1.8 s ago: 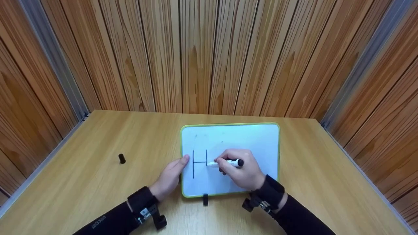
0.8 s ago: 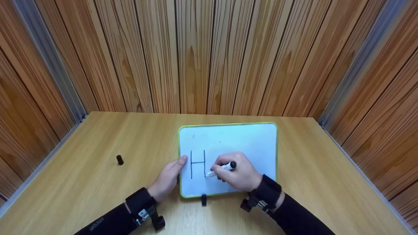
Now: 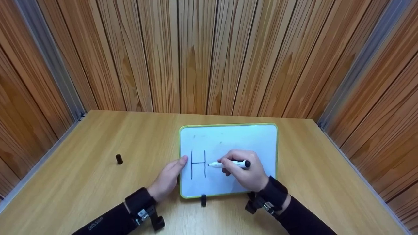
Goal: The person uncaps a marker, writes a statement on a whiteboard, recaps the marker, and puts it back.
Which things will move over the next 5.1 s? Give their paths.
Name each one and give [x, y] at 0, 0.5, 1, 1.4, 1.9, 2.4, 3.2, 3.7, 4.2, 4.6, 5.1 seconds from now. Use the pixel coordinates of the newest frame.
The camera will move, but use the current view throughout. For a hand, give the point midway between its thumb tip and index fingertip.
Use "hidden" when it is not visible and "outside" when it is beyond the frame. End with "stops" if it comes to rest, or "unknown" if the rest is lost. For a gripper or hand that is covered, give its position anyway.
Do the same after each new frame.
white marker with black end: [230, 164] [231, 165] [229, 168] [230, 167] [235, 163] [229, 165] [231, 169] [235, 166] [239, 159] stops
right hand: [224, 164] [225, 165] [223, 166] [224, 166] [229, 163] [223, 165] [224, 169] [229, 165] [234, 157] stops

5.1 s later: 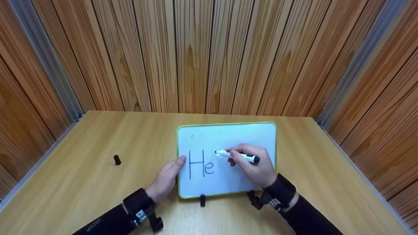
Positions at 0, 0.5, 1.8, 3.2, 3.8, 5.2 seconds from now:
white marker with black end: [238, 155] [237, 158] [235, 166] [242, 155] [241, 155] [239, 163]
right hand: [231, 155] [231, 157] [229, 166] [237, 153] [235, 153] [232, 163]

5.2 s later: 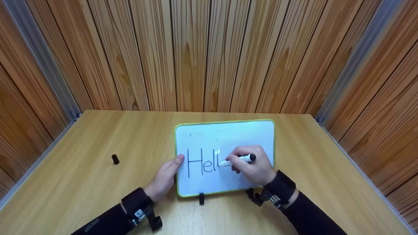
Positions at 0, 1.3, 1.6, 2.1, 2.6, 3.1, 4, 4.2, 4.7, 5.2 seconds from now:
white marker with black end: [237, 161] [237, 163] [238, 163] [242, 159] [244, 156] [243, 155] [240, 160] [242, 159] [245, 155] [243, 155]
right hand: [231, 161] [231, 163] [232, 163] [236, 159] [239, 155] [238, 155] [235, 161] [237, 160] [240, 155] [238, 155]

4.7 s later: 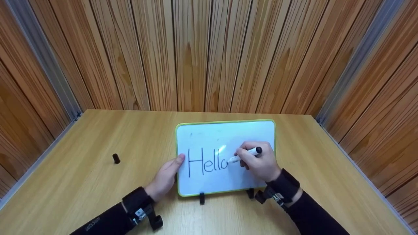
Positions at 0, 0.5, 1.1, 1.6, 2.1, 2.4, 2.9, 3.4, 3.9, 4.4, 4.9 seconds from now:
white marker with black end: [246, 155] [244, 155] [245, 154] [251, 156] stops
right hand: [240, 155] [239, 155] [240, 153] [246, 153] [251, 155] stops

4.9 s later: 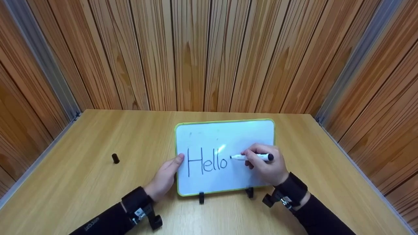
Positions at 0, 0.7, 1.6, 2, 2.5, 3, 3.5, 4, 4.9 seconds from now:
white marker with black end: [252, 157] [252, 161] [256, 155] [256, 155] [256, 158] [256, 158] [259, 154] [259, 153] [265, 150]
right hand: [248, 155] [247, 160] [251, 153] [251, 153] [251, 158] [251, 157] [254, 152] [255, 150] [261, 146]

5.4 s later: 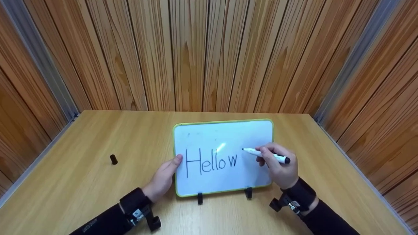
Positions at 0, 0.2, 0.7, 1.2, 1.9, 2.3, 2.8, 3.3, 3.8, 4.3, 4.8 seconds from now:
right hand: [262, 152] [262, 152] [261, 153] [259, 154] [259, 155] [259, 155] [258, 156] [256, 159] [259, 157] [261, 154] [257, 155]

